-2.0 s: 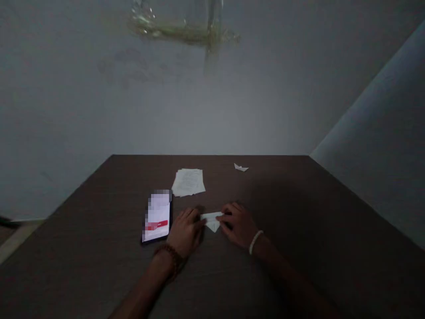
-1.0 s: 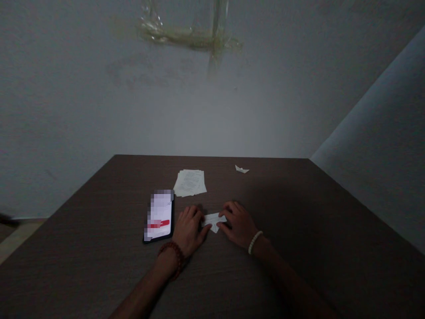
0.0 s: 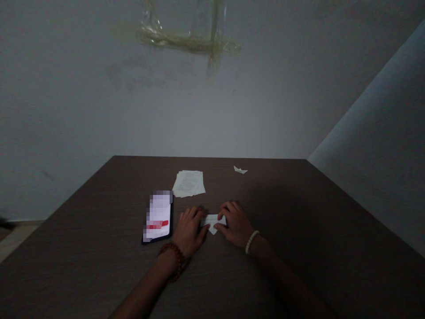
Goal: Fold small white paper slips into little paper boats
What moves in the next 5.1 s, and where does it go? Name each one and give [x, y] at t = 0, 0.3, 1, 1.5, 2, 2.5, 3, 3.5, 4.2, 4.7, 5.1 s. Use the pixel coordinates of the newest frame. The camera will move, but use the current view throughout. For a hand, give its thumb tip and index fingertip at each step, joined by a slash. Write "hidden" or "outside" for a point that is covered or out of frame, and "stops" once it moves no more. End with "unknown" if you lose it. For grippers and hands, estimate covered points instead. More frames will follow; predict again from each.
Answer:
left hand: [207, 225]/[208, 219] [206, 226]/[210, 216] [209, 222]/[209, 224] [210, 224]/[211, 228] [207, 222]/[208, 225] [208, 227]/[210, 227] [204, 224]/[207, 225] [198, 220]/[202, 220] [205, 230]/[206, 232] [207, 232]/[206, 236] [208, 230]/[209, 232]
right hand: [217, 227]/[219, 219] [215, 227]/[220, 220] [216, 221]/[217, 220] [219, 224]/[217, 225] [231, 217]/[227, 215] [216, 227]/[215, 230] [221, 223]/[219, 226] [225, 220]/[221, 222] [223, 225]/[220, 226] [223, 229]/[225, 228] [221, 228]/[226, 229]

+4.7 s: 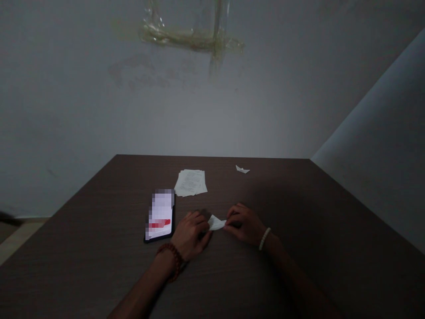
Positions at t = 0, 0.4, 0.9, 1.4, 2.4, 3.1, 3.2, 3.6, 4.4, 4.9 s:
right hand: [225, 228]/[226, 227] [223, 227]/[227, 228] [221, 226]/[227, 226] [221, 225]/[227, 226] [219, 228]/[226, 228] [219, 229]/[221, 225] [219, 230]/[218, 228] [220, 230]/[214, 232] [220, 232]/[219, 232] [225, 235]/[225, 233]

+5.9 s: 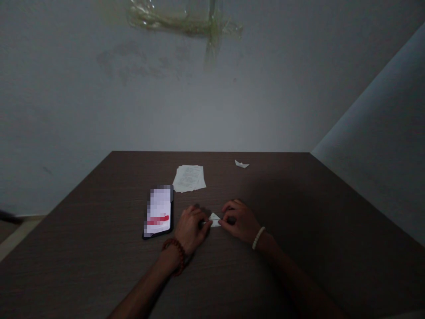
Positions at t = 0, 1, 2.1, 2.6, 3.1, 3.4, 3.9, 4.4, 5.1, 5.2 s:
left hand: [210, 221]/[208, 225] [210, 222]/[208, 221] [209, 225]/[208, 225] [210, 225]/[209, 224] [210, 224]/[210, 224] [209, 222]/[208, 221] [206, 220]/[206, 217] [207, 220]/[206, 217] [196, 217]/[202, 215] [196, 217]/[203, 215]
right hand: [221, 221]/[225, 224] [222, 225]/[215, 230] [219, 219]/[217, 220] [221, 219]/[220, 221] [226, 217]/[225, 220] [232, 214]/[232, 217] [222, 233]/[215, 229] [222, 232]/[215, 229] [222, 231]/[216, 229] [223, 228]/[218, 227]

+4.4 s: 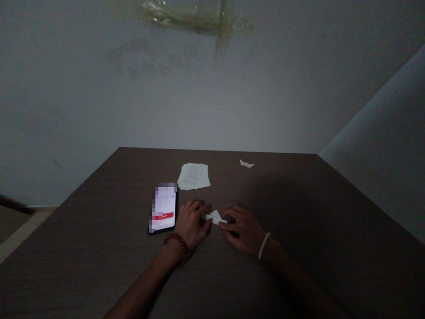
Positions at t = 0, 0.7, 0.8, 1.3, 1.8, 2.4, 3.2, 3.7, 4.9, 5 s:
small folded white paper slip: [216, 217] [215, 217] [215, 216] [220, 212] stops
left hand: [210, 219]/[210, 215] [200, 215]/[206, 213] [200, 215]/[207, 213] [207, 223]/[215, 219] [209, 225]/[215, 220] [208, 226]/[211, 225] [212, 232]/[221, 226] [212, 231]/[220, 226] [214, 222]/[215, 222] [213, 222]/[216, 220]
right hand: [226, 230]/[219, 228] [225, 229]/[220, 227] [226, 227]/[221, 226] [229, 221]/[227, 221] [230, 222]/[227, 222] [231, 216]/[229, 216] [224, 214]/[224, 216] [237, 206]/[237, 208] [229, 213]/[228, 207] [229, 214]/[228, 208]

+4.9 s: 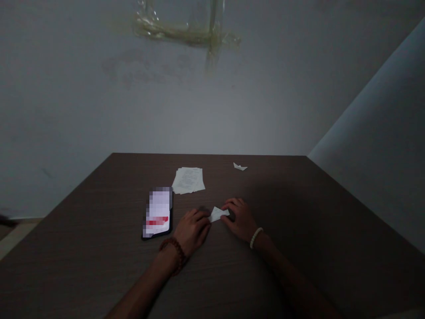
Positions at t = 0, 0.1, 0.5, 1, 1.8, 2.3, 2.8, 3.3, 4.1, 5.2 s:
small folded white paper slip: [217, 214] [217, 215] [216, 218] [215, 219] [214, 220] stops
left hand: [209, 225]/[210, 226] [208, 225]/[211, 223] [208, 226]/[211, 225] [207, 225]/[208, 228] [206, 226]/[207, 230] [207, 224]/[208, 227] [205, 224]/[208, 225] [197, 225]/[206, 222] [198, 226]/[206, 224] [204, 221]/[205, 220]
right hand: [223, 216]/[222, 211] [223, 217]/[223, 211] [223, 219]/[223, 219] [225, 220]/[217, 223] [218, 223]/[216, 225] [223, 227]/[213, 232] [221, 228]/[210, 229] [221, 230]/[210, 229] [222, 232]/[207, 228] [223, 230]/[213, 234]

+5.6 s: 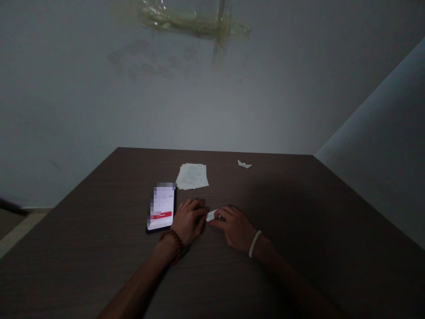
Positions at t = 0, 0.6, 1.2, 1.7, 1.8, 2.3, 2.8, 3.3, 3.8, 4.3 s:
left hand: [205, 216]/[208, 216] [207, 218]/[208, 215] [205, 216]/[208, 217] [218, 231]/[216, 224] [216, 228]/[216, 224] [209, 225]/[215, 220] [214, 227]/[215, 227] [212, 231]/[222, 227] [211, 232]/[223, 226] [212, 233]/[223, 223]
right hand: [222, 229]/[209, 225] [224, 229]/[211, 227] [228, 213]/[222, 208] [229, 217]/[222, 213] [230, 218]/[223, 214] [227, 220]/[223, 220] [226, 221]/[224, 222] [225, 219]/[224, 220] [225, 218]/[224, 219] [228, 212]/[228, 213]

